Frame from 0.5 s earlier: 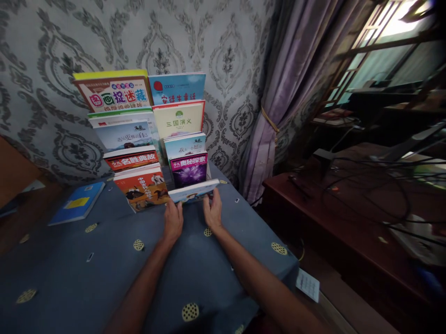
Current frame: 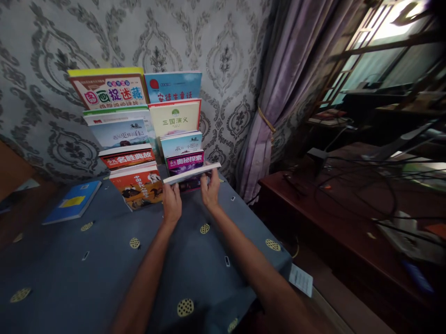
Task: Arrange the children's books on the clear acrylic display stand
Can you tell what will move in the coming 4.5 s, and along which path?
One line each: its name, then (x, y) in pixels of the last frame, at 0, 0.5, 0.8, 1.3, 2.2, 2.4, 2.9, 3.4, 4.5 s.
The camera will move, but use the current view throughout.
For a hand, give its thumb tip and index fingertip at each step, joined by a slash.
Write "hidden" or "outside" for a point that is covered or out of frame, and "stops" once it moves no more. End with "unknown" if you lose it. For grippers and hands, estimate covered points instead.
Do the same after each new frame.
light blue book with straw-hat child on cover: (192, 176) (188, 167) (188, 174) (190, 174) (187, 172) stops
left hand: (175, 184)/(175, 180) (173, 178)/(174, 176) (174, 182)/(175, 181) (174, 184)/(171, 174) (169, 184)/(173, 181) (169, 184)/(173, 182) (171, 185)/(172, 183) (170, 186)/(172, 183) (181, 194)/(183, 180)

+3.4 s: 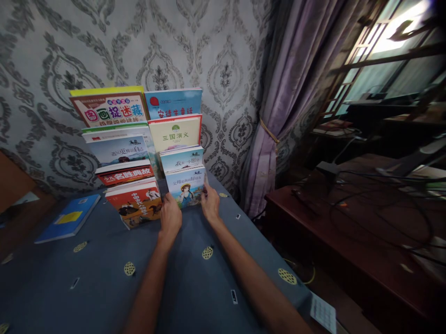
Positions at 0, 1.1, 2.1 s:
left hand: (169, 203)/(172, 199) (181, 212)/(184, 196) (160, 213)/(162, 199)
right hand: (203, 193)/(200, 184) (202, 193)/(200, 184) (190, 202)/(183, 198)

